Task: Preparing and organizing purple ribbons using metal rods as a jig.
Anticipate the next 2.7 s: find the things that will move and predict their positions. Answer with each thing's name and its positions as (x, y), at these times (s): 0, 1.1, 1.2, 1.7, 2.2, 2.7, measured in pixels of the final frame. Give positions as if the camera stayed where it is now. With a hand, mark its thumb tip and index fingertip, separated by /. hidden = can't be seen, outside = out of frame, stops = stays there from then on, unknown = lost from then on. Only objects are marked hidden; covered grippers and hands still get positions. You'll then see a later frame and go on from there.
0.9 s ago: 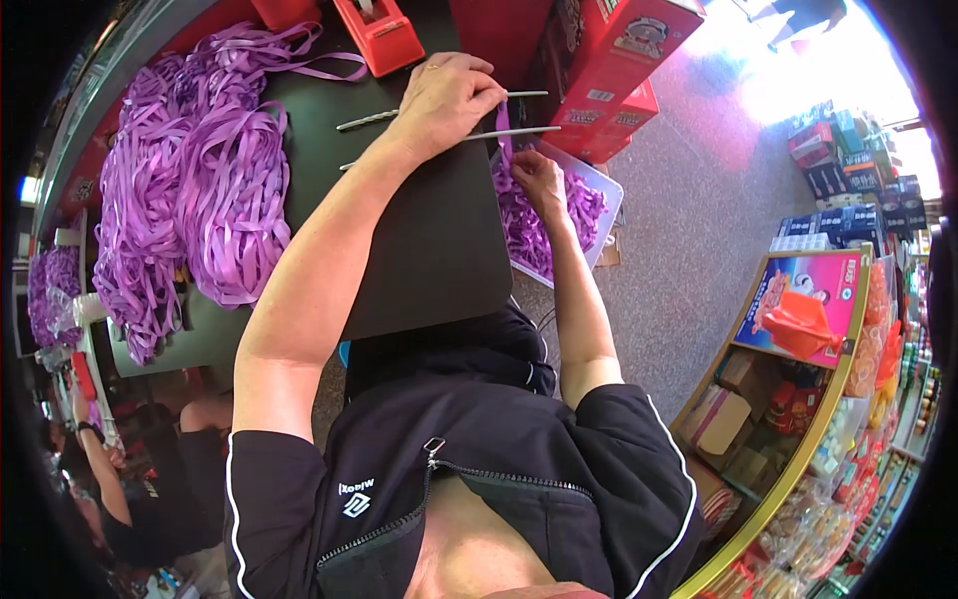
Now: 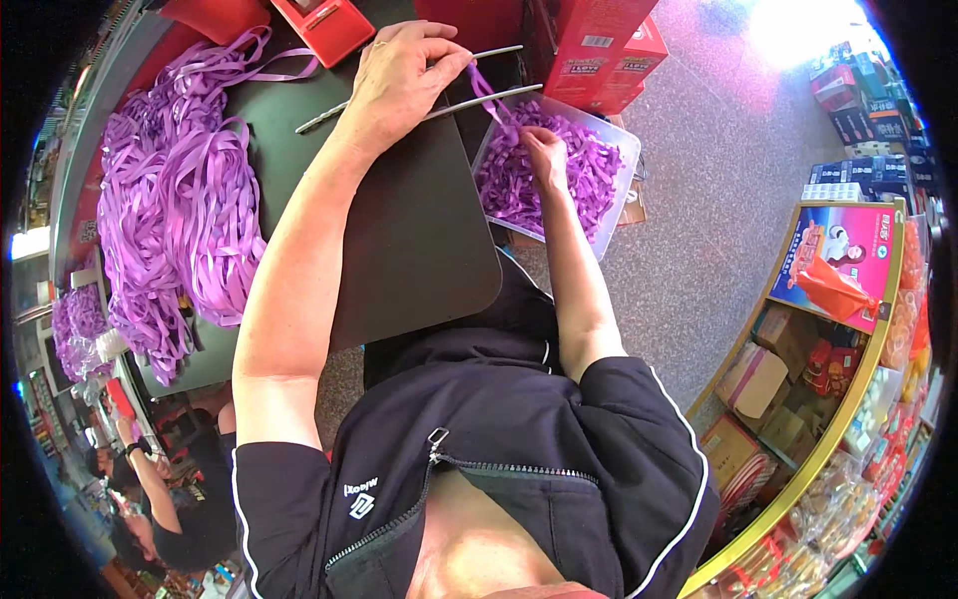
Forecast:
right hand: (520, 136)/(521, 132) (521, 149)/(522, 145) (516, 151)/(518, 146) (503, 143)/(497, 140) (516, 144)/(511, 141) (502, 160)/(505, 156)

